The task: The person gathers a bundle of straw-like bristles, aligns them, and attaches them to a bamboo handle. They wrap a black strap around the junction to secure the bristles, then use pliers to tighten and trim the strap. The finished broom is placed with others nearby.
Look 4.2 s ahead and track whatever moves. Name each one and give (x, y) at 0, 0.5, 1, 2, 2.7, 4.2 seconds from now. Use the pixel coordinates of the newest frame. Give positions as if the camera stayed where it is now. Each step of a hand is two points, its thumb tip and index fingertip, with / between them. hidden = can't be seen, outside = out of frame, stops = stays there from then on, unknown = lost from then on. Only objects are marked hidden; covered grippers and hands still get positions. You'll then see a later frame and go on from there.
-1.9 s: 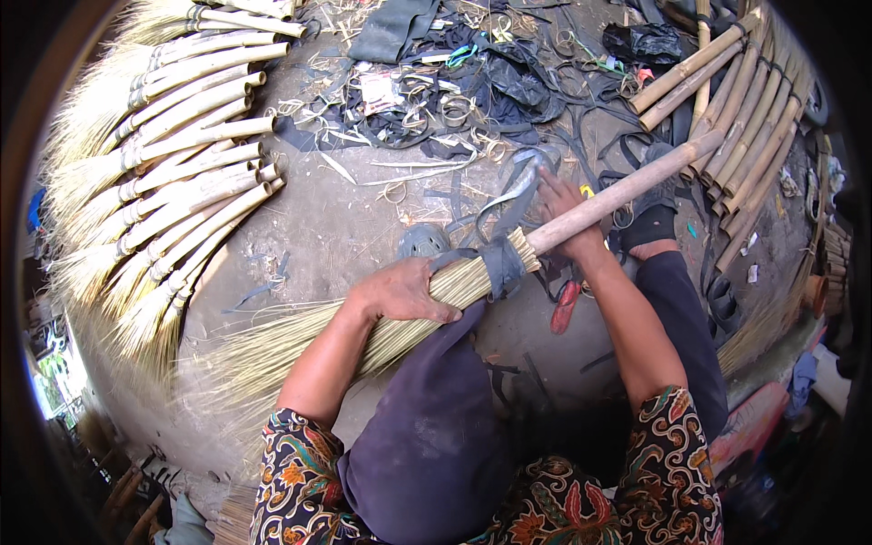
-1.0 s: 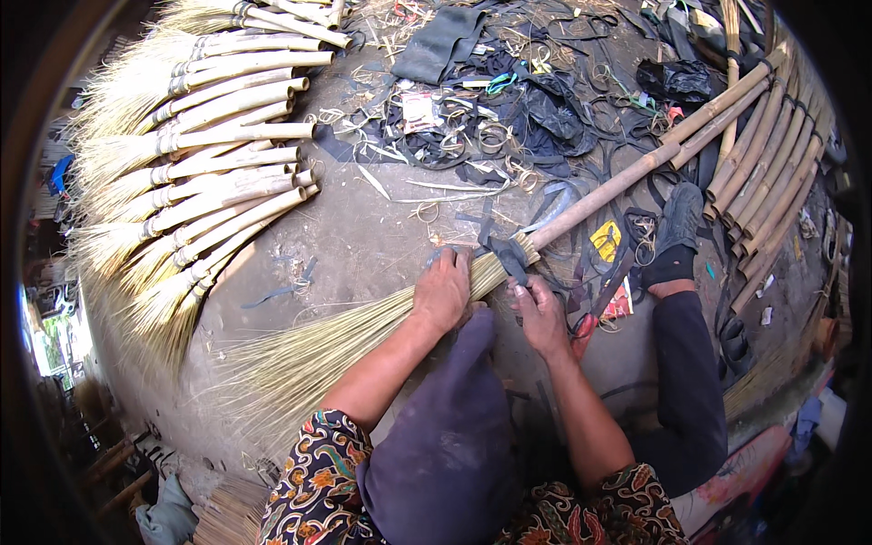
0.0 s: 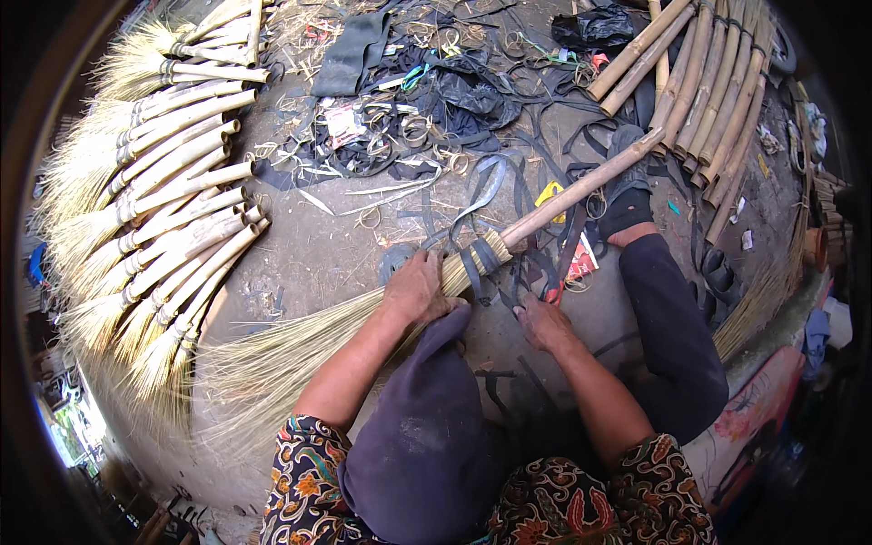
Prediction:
straw broom with bamboo handle: (454, 274) (453, 268) (428, 269) (449, 256) (447, 257) (438, 264)
red-handled knife: (563, 267) (562, 281) (569, 282) (533, 273) (523, 267) (536, 264)
wide black rubber strap: (518, 286) (513, 340) stops
left hand: (459, 306)/(439, 256) (456, 303)/(435, 255) (434, 301)/(420, 264) (444, 285)/(423, 255) (447, 283)/(421, 253) (419, 270)/(412, 258)
right hand: (519, 310)/(526, 310) (522, 354)/(526, 347) (545, 288)/(568, 281) (531, 276)/(543, 269) (517, 279)/(524, 274) (519, 281)/(526, 286)

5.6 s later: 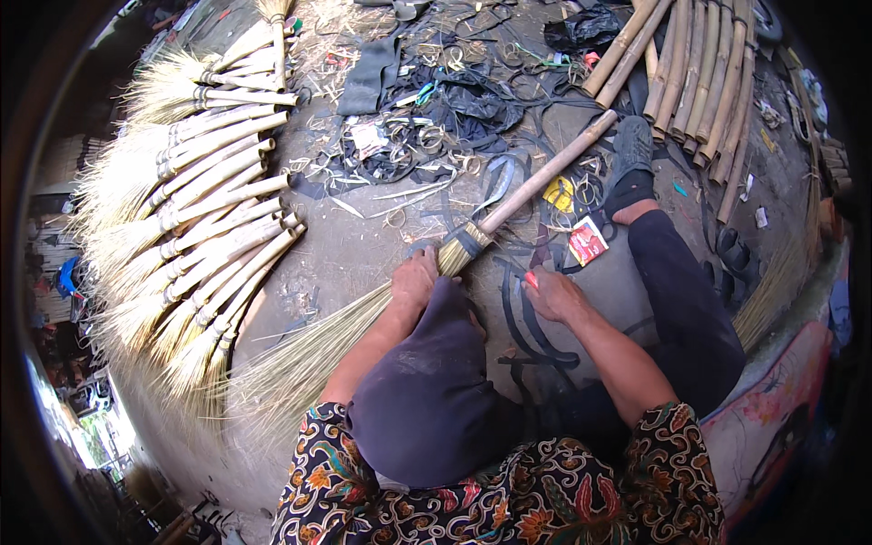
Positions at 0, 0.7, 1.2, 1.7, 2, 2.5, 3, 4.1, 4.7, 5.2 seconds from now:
red-handled knife: (518, 268) (530, 262) (528, 261) (527, 259) (522, 256) (514, 259) (509, 263) (536, 253) (530, 244) (532, 251)
left hand: (456, 278)/(430, 256) (455, 260)/(447, 249) (409, 402)/(415, 419) (445, 464)/(450, 459) (447, 482)/(445, 472) (438, 491)/(443, 489) (428, 485)/(432, 483) (447, 272)/(421, 238) (461, 270)/(433, 241) (460, 279)/(433, 250)
right hand: (526, 285)/(536, 285) (533, 283)/(540, 272) (529, 285)/(533, 278) (529, 281)/(537, 275) (524, 281)/(530, 273) (516, 281)/(526, 276) (510, 283)/(521, 278) (524, 275)/(536, 272) stops

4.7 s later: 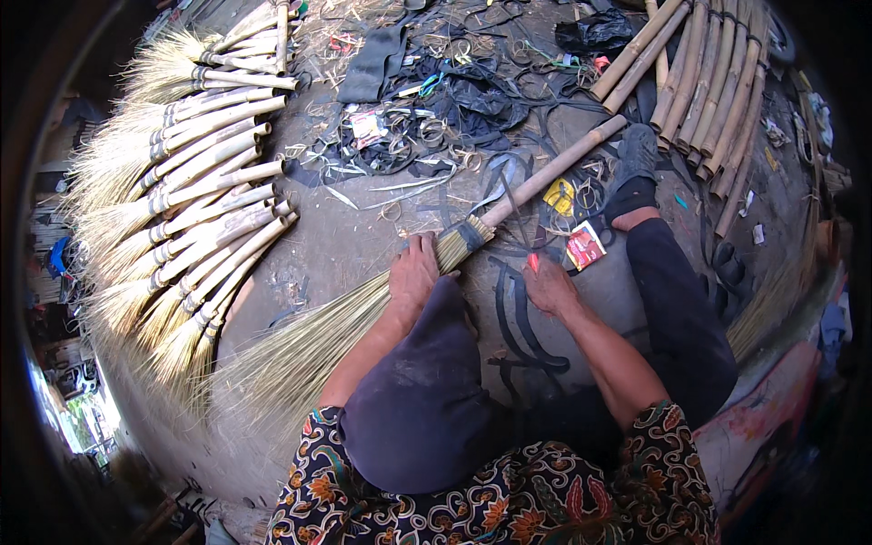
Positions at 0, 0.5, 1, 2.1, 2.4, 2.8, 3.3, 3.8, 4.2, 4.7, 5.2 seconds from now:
red-handled knife: (527, 245) (528, 253) (510, 264) (499, 261) (506, 263) (496, 268) (495, 272) (495, 271) (489, 252) (488, 254) (502, 270)
left hand: (456, 269)/(429, 236) (453, 277)/(427, 246) (437, 262)/(424, 245) (445, 270)/(420, 238) (451, 276)/(421, 241) (453, 278)/(428, 239) (450, 276)/(433, 237) (447, 270)/(430, 228) (446, 260)/(435, 219) (448, 255)/(436, 219) (463, 267)/(444, 229)
right hand: (519, 277)/(530, 273) (521, 274)/(530, 278) (518, 278)/(526, 276) (509, 279)/(516, 280) (508, 286)/(516, 285) (509, 287)/(518, 281) (506, 290)/(515, 285) (504, 293)/(512, 289) (489, 283)/(492, 284) (496, 281)/(498, 288) (510, 287)/(519, 285)

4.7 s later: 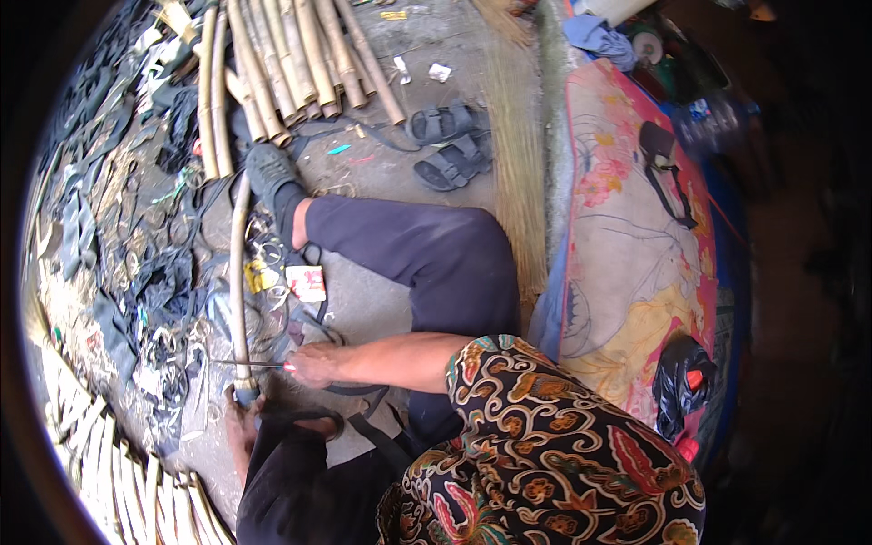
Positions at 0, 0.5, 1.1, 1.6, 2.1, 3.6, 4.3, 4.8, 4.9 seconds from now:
straw broom with bamboo handle: (247, 401) (257, 394) (260, 416) (263, 420) (264, 423) (254, 388) (262, 382) stops
red-handled knife: (277, 365) (290, 365) (300, 329) stops
long black rubber strap: hidden hidden hidden (283, 173) (272, 167) (287, 274) (304, 327) (237, 382) (232, 392)
left hand: (262, 396)/(235, 383) (272, 394)/(244, 384) (277, 422)/(243, 410) (280, 425)/(248, 418) (281, 427)/(248, 420) (271, 399)/(240, 395) (258, 395)/(256, 393) stops
right hand: (299, 374)/(309, 373) (304, 370)/(312, 357) (263, 262)/(265, 248) (279, 165)/(281, 159) (270, 160)/(278, 154) (315, 296)/(328, 304) (310, 326)/(314, 331) (243, 379)/(244, 376) (232, 376)/(235, 378)

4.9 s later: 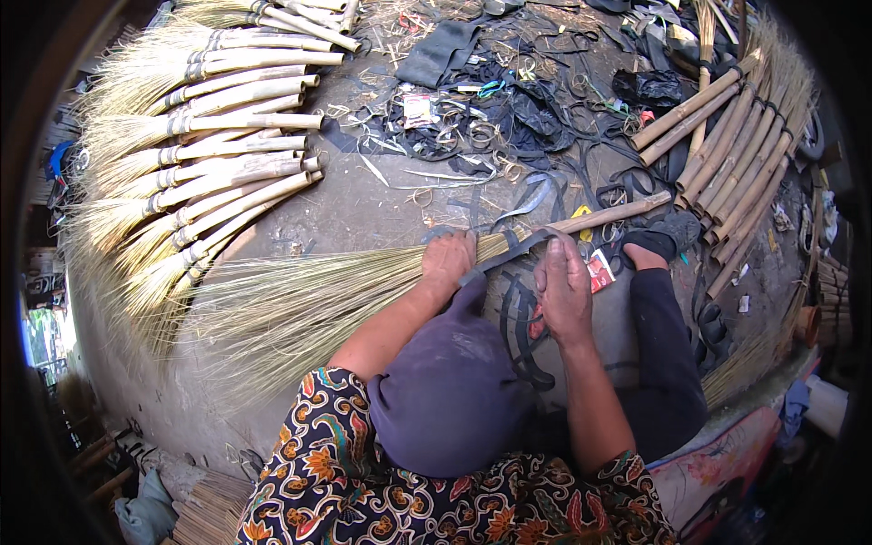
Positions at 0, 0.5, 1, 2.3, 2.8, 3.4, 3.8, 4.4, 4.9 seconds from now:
long black rubber strap: (518, 247) (497, 258) (500, 260) (489, 253) (480, 245) (494, 268) (497, 260) (495, 246) (498, 259)
left hand: (468, 251)/(466, 244) (473, 263)/(471, 234) (472, 258)/(486, 227) (484, 280)/(473, 245) (473, 271)/(466, 250) (478, 262)/(467, 243) (492, 264)/(481, 245) (484, 251)/(477, 240) (497, 285)/(480, 261)
right hand: (547, 250)/(530, 246) (507, 278)/(495, 284) (515, 272)/(500, 283) (509, 263)/(515, 269) (485, 240)/(481, 258) (508, 293)/(505, 308) (503, 263)/(498, 277) (496, 244)/(488, 259) (504, 256)/(497, 269)

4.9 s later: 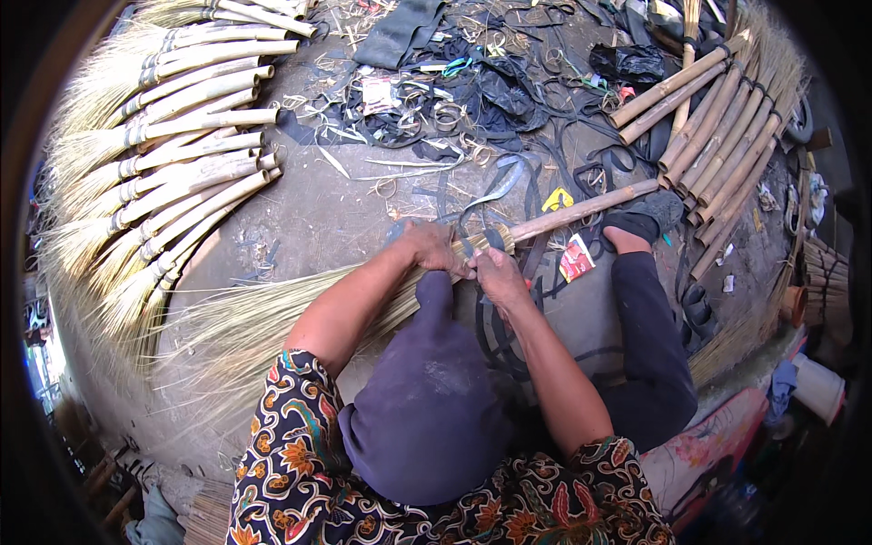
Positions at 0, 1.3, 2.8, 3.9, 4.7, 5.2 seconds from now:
long black rubber strap: (469, 251) (466, 245) (469, 245) (479, 280) (461, 245) (468, 253)
left hand: (469, 279)/(450, 252) (459, 263)/(450, 235) (451, 249)/(443, 238) (471, 260)/(437, 231) (477, 265)/(450, 238) (479, 276)/(451, 243)
right hand: (476, 247)/(469, 261) (474, 237)/(465, 254) (475, 253)/(464, 263) (512, 368)/(503, 380) (489, 262)/(492, 255) (483, 225)/(478, 219)

